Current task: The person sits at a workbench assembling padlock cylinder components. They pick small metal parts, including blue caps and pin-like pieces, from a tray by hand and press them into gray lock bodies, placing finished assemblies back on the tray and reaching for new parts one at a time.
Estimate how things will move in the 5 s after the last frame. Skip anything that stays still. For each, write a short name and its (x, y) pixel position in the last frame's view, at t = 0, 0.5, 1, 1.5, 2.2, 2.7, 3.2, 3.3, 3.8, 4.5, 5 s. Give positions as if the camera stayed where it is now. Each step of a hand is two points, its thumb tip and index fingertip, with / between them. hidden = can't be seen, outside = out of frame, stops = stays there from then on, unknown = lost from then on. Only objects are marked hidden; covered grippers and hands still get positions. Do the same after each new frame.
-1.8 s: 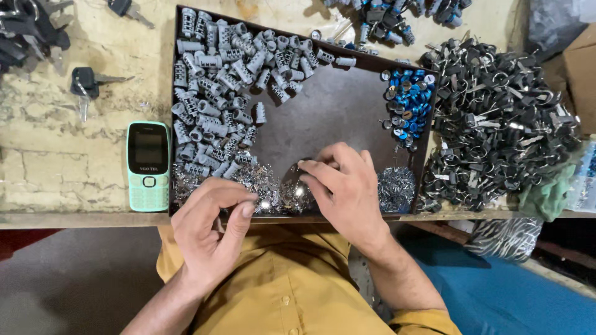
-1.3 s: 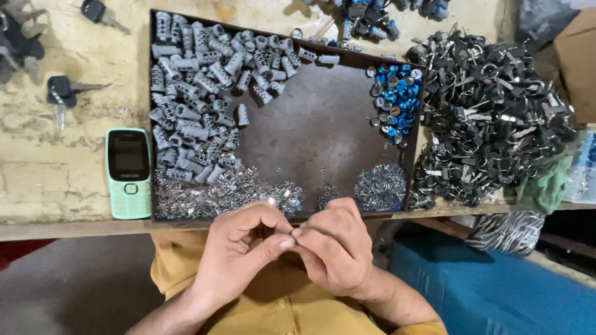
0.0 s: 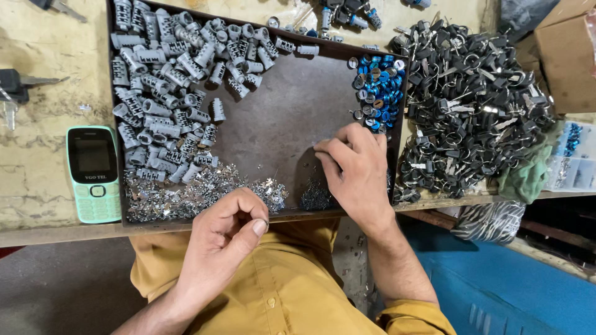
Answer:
small metal shutter piece: (266, 220) (283, 225) (284, 230) (281, 229) (283, 229) (286, 227) (297, 218) (301, 219) (317, 222) (298, 225) (283, 220)
left hand: (261, 226)/(259, 228) (276, 224)/(274, 229) (278, 234)/(277, 236) (276, 229)/(270, 234) (277, 231)/(274, 233) (282, 229)/(274, 234) (293, 221)/(290, 222) (297, 220)/(295, 222) (312, 223)/(308, 226) (292, 223)/(290, 227) (280, 224)/(270, 226)
right hand: (321, 156)/(319, 149) (291, 227)/(294, 222) (284, 229)/(292, 227) (290, 231)/(291, 221) (291, 228)/(289, 222) (292, 225)/(292, 219) (377, 190)/(377, 182) (388, 189)/(391, 180) (365, 213)/(363, 208) (302, 227)/(309, 223) (286, 226)/(292, 221)

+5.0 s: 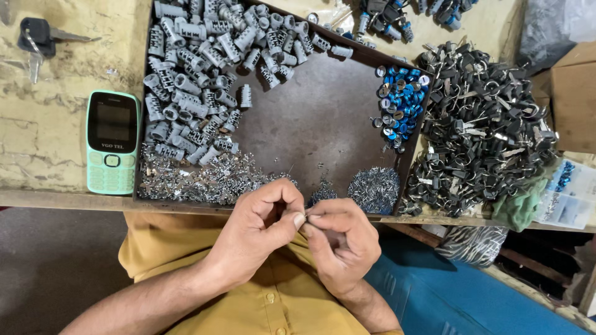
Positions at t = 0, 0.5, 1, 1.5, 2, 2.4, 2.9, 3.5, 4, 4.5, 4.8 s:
gray slotted lock cylinder: hidden hidden hidden hidden hidden (258, 179) (299, 206) (300, 223) (295, 231) (302, 226) (304, 224)
small metal shutter piece: (305, 216) (304, 210) (306, 215) (262, 215) (233, 211) (239, 211) (289, 219) (292, 223) hidden hidden hidden
left hand: (301, 219)/(292, 221) (300, 209)/(294, 213) (302, 218)/(292, 222) (258, 218)/(249, 223) (231, 215)/(221, 220) (235, 214)/(227, 220) (285, 220)/(278, 222) (290, 223)/(276, 228) (288, 238)/(270, 232) (292, 230)/(284, 232) (288, 241)/(304, 224)
right hand: (307, 223)/(316, 218) (308, 214)/(315, 211) (304, 221)/(316, 216) (243, 115)/(227, 74) (205, 103)/(190, 83) (262, 177)/(254, 160) (303, 213)/(311, 192) (303, 217)/(298, 208) (307, 227)/(299, 218) (308, 224)/(306, 213) (301, 223)/(314, 211)

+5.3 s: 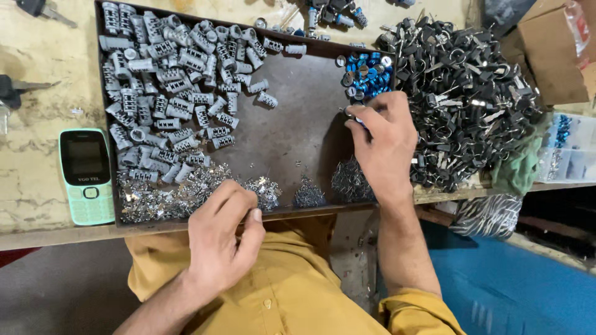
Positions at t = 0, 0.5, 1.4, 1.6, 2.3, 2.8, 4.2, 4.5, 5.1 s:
gray slotted lock cylinder: (273, 216) (275, 211) (268, 218) (269, 216) (273, 208) (276, 202) (249, 221) (250, 223) (251, 228)
blue lock cap: (359, 119) (283, 213) (275, 218) (264, 222) (279, 210) (289, 202) (260, 221) (255, 221) (261, 215)
black-headed keys on a ring: hidden hidden hidden hidden hidden (415, 152) (314, 218) (283, 221) (286, 219)
left hand: (254, 210)/(254, 205) (277, 228)/(271, 222) (270, 229)/(262, 226) (257, 222)/(252, 221) (295, 217)/(297, 207) (285, 209)/(285, 194) (258, 227)/(258, 212) (246, 226)/(253, 210) (247, 246)/(261, 221)
right hand: (349, 122)/(352, 109) (291, 215)/(280, 200) (283, 224)/(280, 213) (274, 238)/(269, 215) (291, 226)/(302, 206) (403, 146)/(417, 140) (326, 214)/(317, 204) (287, 218)/(291, 213) (280, 219)/(282, 222)

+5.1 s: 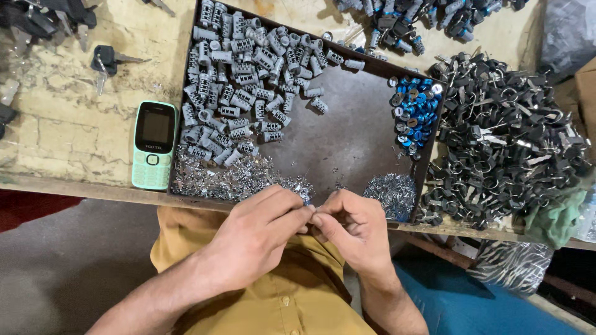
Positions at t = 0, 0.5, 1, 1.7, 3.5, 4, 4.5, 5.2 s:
gray slotted lock cylinder: (300, 214) (301, 218) (302, 223) (293, 227) hidden hidden hidden hidden
blue lock cap: (308, 205) (309, 217) (311, 222) (304, 227) hidden hidden hidden hidden
left hand: (289, 231)/(309, 209) (300, 226)/(306, 206) (292, 226)/(309, 211) (298, 232)/(302, 216) (276, 222)/(281, 218) (265, 271)/(250, 263) (273, 260)/(263, 249) (275, 270)/(270, 259)
right hand: (320, 214)/(322, 217) (329, 206)/(313, 187) (323, 216)/(314, 189) (317, 217)/(310, 187) unknown

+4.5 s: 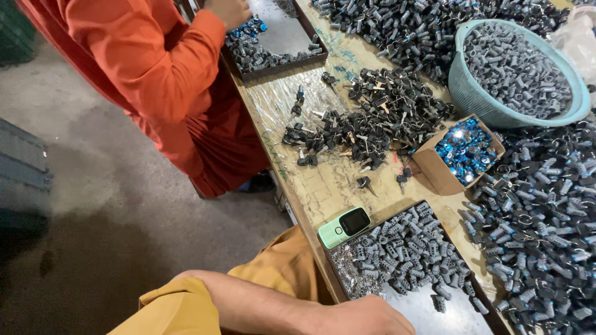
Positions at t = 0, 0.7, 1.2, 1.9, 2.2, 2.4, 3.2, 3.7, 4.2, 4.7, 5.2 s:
gray slotted lock cylinder: hidden hidden hidden outside (363, 333) (363, 332) (355, 319) (351, 320) outside outside outside
blue lock cap: hidden hidden hidden outside outside outside (362, 328) (358, 330) outside outside outside
left hand: outside outside outside outside/(432, 330) (425, 333)/(431, 326) outside/(441, 327) (421, 331)/(431, 323) (421, 331)/(427, 328) outside/(441, 332) outside outside
right hand: (401, 332)/outside outside (389, 332)/outside outside outside/(445, 333) outside outside outside outside/(444, 329) outside outside

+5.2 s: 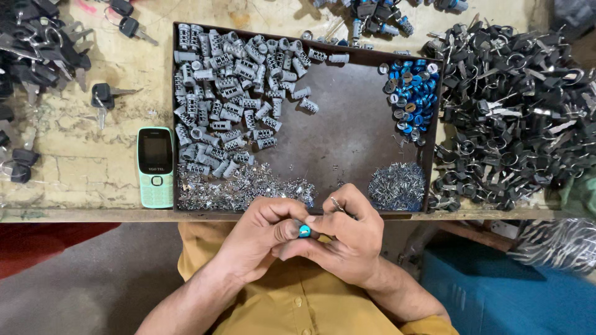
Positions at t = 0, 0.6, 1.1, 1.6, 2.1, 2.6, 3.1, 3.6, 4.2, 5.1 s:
gray slotted lock cylinder: (302, 230) (303, 232) (278, 218) (284, 217) (269, 4) (269, 4) (269, 4) (269, 4) (269, 4) hidden
blue lock cap: (304, 231) (306, 233) (286, 222) (293, 218) (274, 10) (274, 10) (274, 10) (274, 10) (274, 10) hidden
black-headed keys on a ring: (340, 208) (334, 204) (304, 219) (307, 218) (281, 18) stops
small metal shutter piece: hidden hidden hidden hidden hidden hidden (306, 224) (287, 207) (280, 205) (322, 219)
left hand: (294, 225)/(307, 228) (294, 226)/(309, 229) (291, 223)/(291, 209) (286, 218)/(289, 203) (227, 205)/(232, 192) (255, 204)/(245, 191) (301, 225)/(294, 224) (281, 210)/(274, 209) (276, 210)/(267, 206) (313, 221)/(312, 223)
right hand: (284, 251)/(313, 218) (282, 250)/(315, 220) (312, 224)/(305, 198) (283, 245)/(292, 177) (317, 172)/(316, 140) (286, 187)/(285, 177) (305, 227)/(314, 214) (367, 164)/(367, 154) (360, 149)/(360, 141) (327, 221)/(327, 216)

